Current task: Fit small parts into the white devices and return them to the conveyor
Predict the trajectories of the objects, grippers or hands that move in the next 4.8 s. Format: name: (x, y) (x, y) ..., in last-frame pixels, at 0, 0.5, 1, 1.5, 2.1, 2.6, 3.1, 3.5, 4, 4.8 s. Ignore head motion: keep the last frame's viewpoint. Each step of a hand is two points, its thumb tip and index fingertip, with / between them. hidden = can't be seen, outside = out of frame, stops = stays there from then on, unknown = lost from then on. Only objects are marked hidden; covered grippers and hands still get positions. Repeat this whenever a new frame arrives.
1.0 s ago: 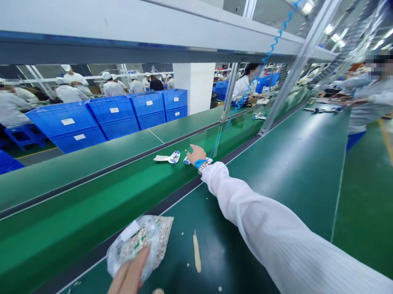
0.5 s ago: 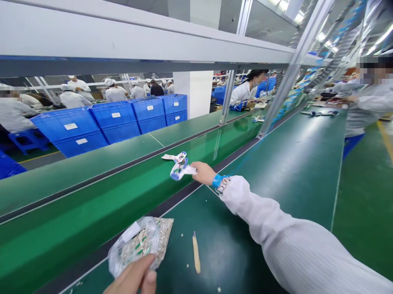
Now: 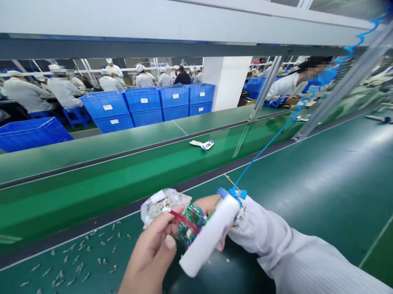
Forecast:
white and blue device shell with circuit board: (204, 230) (183, 227) (165, 245) (173, 235) (168, 234) (171, 240) (177, 234) (181, 238) (186, 239) (182, 230)
left hand: (165, 220)/(173, 207) (165, 215)/(149, 204) (160, 216)/(144, 202) (168, 220)/(160, 203) (154, 201)/(156, 198) (151, 199)/(151, 195) (159, 205)/(161, 193) (167, 215)/(167, 197) (170, 216)/(172, 199) (178, 220)/(162, 202)

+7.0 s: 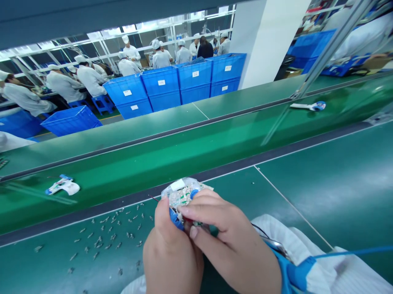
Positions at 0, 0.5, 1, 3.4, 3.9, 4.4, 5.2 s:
white and blue device shell with circuit board: (182, 216) (182, 220) (183, 226) (311, 118) stops
white and blue device shell with circuit board: (64, 185) (64, 185) (64, 185) hidden (219, 149) (245, 164) (201, 193)
left hand: (180, 218)/(164, 198) (180, 223)/(163, 200) (183, 226)/(167, 204) unknown
right hand: (193, 222)/(172, 221) (198, 230)/(187, 240) (201, 227)/(192, 243) unknown

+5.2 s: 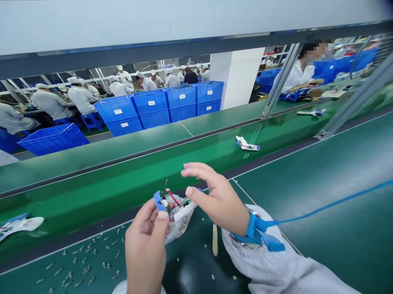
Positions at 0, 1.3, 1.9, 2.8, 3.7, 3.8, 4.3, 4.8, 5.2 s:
white and blue device shell with circuit board: (177, 209) (188, 240) (166, 210) (181, 216) (197, 211) (196, 215) (181, 214) (172, 209) (171, 211)
left hand: (164, 205)/(164, 197) (188, 242)/(191, 228) (163, 207)/(160, 196) (173, 215)/(172, 199) (187, 225)/(182, 200) (193, 227)/(183, 201) (181, 220)/(166, 199) (173, 222)/(157, 201) (174, 224)/(157, 208)
right hand: (185, 190)/(179, 177) (174, 227)/(175, 228) (180, 196)/(177, 207) (183, 210)/(192, 227) (195, 216)/(214, 228) (194, 219)/(216, 230) (186, 216)/(183, 226) (182, 227)/(196, 237) (185, 251)/(193, 250)

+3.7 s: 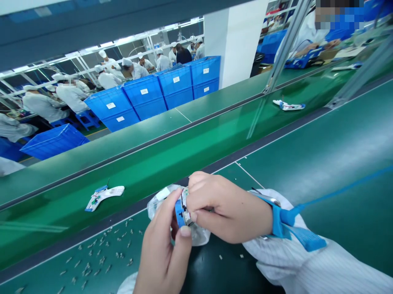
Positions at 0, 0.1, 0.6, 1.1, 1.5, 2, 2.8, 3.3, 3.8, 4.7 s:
white and blue device shell with circuit board: (189, 217) (189, 222) (174, 217) (163, 212) (163, 214) (165, 216) (185, 137) stops
white and blue device shell with circuit board: (104, 194) (104, 194) (104, 194) (104, 194) (104, 194) (104, 194) (150, 175) (161, 205) (164, 247) (156, 217)
left hand: (189, 218)/(182, 192) (195, 220)/(183, 193) (183, 212)/(166, 193) (176, 214)/(156, 196) (177, 216)/(158, 202) (174, 210)/(166, 194) (191, 227)/(196, 205) (137, 199)/(135, 191) (133, 207)/(148, 199) (139, 211)/(134, 197)
right hand: (196, 209)/(217, 220) (195, 212)/(219, 222) (188, 209)/(185, 220) (184, 220)/(198, 230) (188, 245)/(197, 243) (180, 211)/(187, 221) (162, 172)/(163, 166) (178, 181)/(172, 181) (198, 217)/(179, 212) (147, 197)/(156, 205)

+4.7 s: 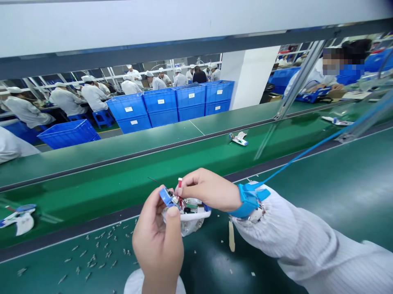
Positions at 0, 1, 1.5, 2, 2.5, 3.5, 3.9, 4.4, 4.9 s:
white and blue device shell with circuit board: (185, 209) (196, 202) (207, 215) (210, 214) (211, 214) (206, 217) (202, 213) (200, 209) (205, 214)
left hand: (172, 200)/(164, 189) (188, 202)/(186, 186) (195, 201)/(197, 190) (197, 206)/(198, 193) (203, 216)/(207, 190) (207, 222)/(198, 200) (204, 216)/(194, 196) (199, 220)/(189, 194) (202, 216)/(194, 189)
right hand: (175, 191)/(181, 201) (200, 190)/(211, 206) (207, 206)/(222, 221) (213, 206)/(233, 219) (214, 209)/(235, 219) (212, 211)/(231, 225) (212, 211)/(218, 229) (206, 216)/(214, 236) (204, 209)/(214, 226)

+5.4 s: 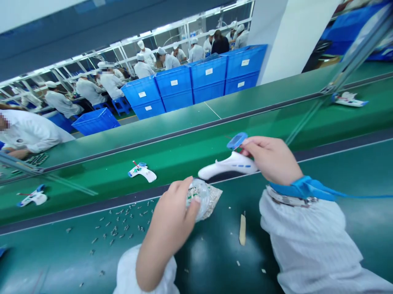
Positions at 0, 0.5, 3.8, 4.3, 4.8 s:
white and blue device shell with circuit board: (232, 162) (326, 113) stops
white and blue device shell with circuit board: (142, 171) (142, 171) hidden hidden (217, 185)
left hand: (195, 196)/(191, 176) (166, 167)/(168, 166) unknown
right hand: (240, 145)/(239, 153) (235, 151)/(228, 147) unknown

